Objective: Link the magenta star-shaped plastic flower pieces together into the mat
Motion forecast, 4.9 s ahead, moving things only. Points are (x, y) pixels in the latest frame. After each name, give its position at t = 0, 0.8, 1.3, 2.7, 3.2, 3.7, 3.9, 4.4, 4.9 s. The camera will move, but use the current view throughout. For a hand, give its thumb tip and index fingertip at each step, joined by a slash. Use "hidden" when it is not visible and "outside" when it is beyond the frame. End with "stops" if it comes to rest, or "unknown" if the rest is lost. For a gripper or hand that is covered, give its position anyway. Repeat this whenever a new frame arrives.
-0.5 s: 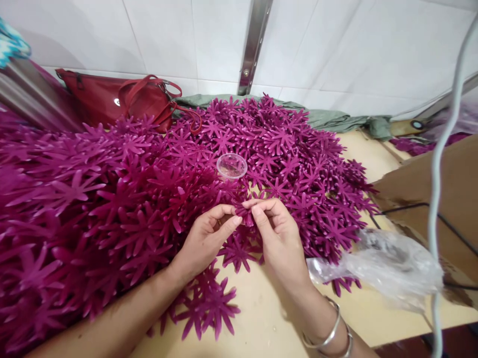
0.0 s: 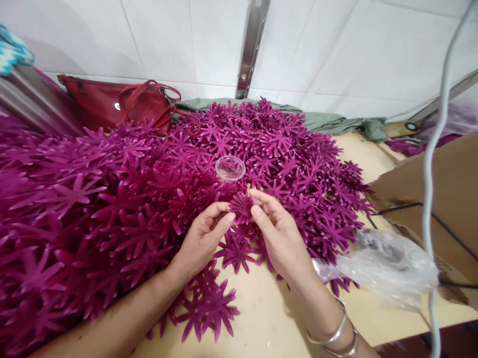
layered magenta plastic flower: (241, 207) (239, 208) (239, 209) (243, 211) outside outside outside hidden hidden
bunch of magenta star-shaped flower pieces: (208, 305) (208, 305) (208, 305) (208, 305) (208, 305) (208, 305) (208, 305) (208, 305) (211, 321)
left hand: (235, 215)/(237, 211) (233, 215)/(231, 210) (235, 215)/(233, 209) (238, 217)/(239, 205) (238, 213)/(233, 200) (237, 213)/(231, 201) (235, 212)/(231, 202) (241, 217)/(238, 207) (221, 217)/(227, 209)
right hand: (251, 206)/(249, 193) (242, 214)/(244, 208) (240, 215)/(243, 212) (249, 208)/(248, 206) outside outside outside outside (212, 347)/(212, 299)

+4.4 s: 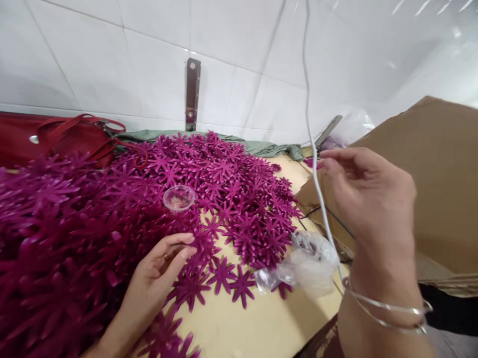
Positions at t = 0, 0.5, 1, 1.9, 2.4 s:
bunch of magenta star-shaped flower pieces: (170, 341) outside (209, 251) (197, 254) (197, 254)
left hand: (191, 246)/(191, 235) (167, 251)/(173, 241) (184, 257)/(186, 233) (167, 253)/(174, 236) (186, 258)/(201, 241)
right hand: (329, 161)/(323, 154) outside/(162, 351) (208, 253)/(208, 241) (223, 234)/(213, 223) (233, 268)/(223, 267)

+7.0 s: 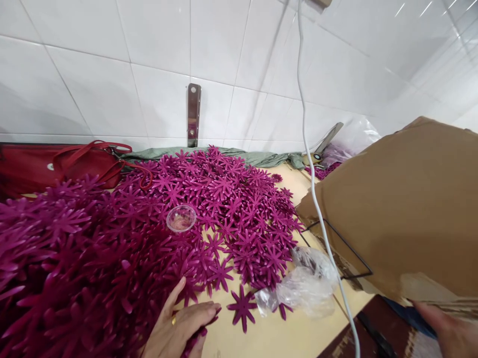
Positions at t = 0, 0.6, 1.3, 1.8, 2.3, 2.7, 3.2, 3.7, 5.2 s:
small magenta star-shaped flower piece: (199, 335) (194, 333) (184, 336) (167, 292) (169, 280) (199, 252) (196, 257) (204, 251) (194, 249)
left hand: (192, 323)/(215, 311) (192, 322)/(211, 306) (193, 325)/(205, 303) (175, 289)/(173, 276) (174, 276)/(171, 284) (157, 274)/(168, 295) (153, 279)/(166, 263) (129, 286)/(139, 246) (147, 276)/(137, 242)

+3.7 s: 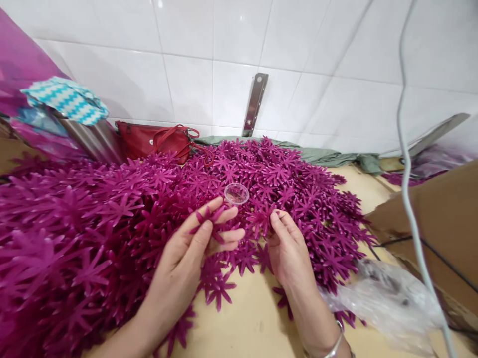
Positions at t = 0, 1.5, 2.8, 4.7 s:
small magenta star-shaped flower piece: (261, 221) (252, 216) (248, 219) (263, 227)
left hand: (210, 220)/(214, 197) (218, 221)/(212, 194) (216, 226)/(211, 243) unknown
right hand: (272, 212)/(272, 216) (250, 217)/(254, 209) (249, 221)/(253, 222) (268, 209)/(262, 226)

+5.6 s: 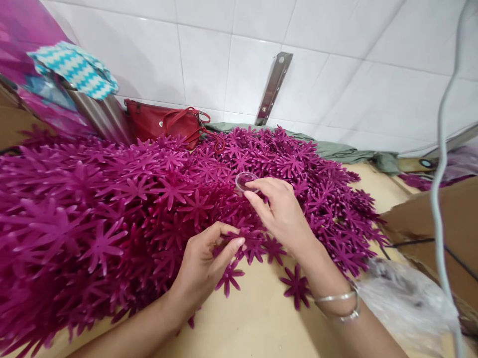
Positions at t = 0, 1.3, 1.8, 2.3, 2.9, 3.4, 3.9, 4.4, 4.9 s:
small magenta star-shaped flower piece: hidden hidden (234, 228) (240, 227) (264, 217) (272, 222) (275, 211) (273, 216) (273, 220)
magenta star-shaped flower piece: hidden hidden hidden (213, 232) (212, 230) (248, 218) (248, 222) (241, 218) (246, 223)
left hand: (239, 240)/(239, 240) (210, 210)/(219, 212) (237, 230)/(234, 229) (240, 232)/(236, 226) (240, 231)/(236, 225) (255, 219)/(247, 224) (252, 219)/(250, 215) (248, 215)/(240, 222) (244, 210)/(250, 219)
right hand: (246, 194)/(243, 192) (226, 246)/(215, 236) (240, 227)/(238, 218) (247, 223)/(247, 222) (262, 215)/(268, 217) (256, 225)/(259, 217) (275, 211)/(281, 203) (271, 215)/(275, 212) (264, 220)/(272, 215)

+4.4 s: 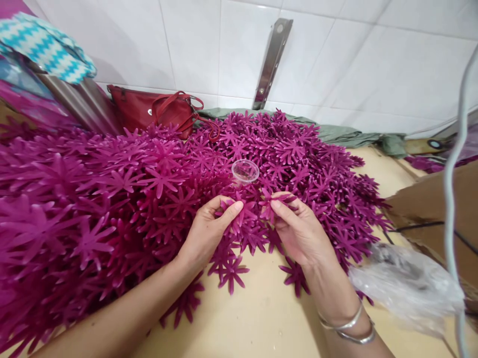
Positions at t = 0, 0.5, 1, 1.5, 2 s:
left hand: (244, 204)/(237, 212) (240, 199)/(247, 208) (248, 209)/(238, 214) (244, 205)/(240, 208) (236, 195)/(235, 208)
right hand: (269, 203)/(273, 199) (262, 208)/(270, 203) (269, 202)/(278, 200) (275, 200)/(283, 198) (278, 198)/(287, 199)

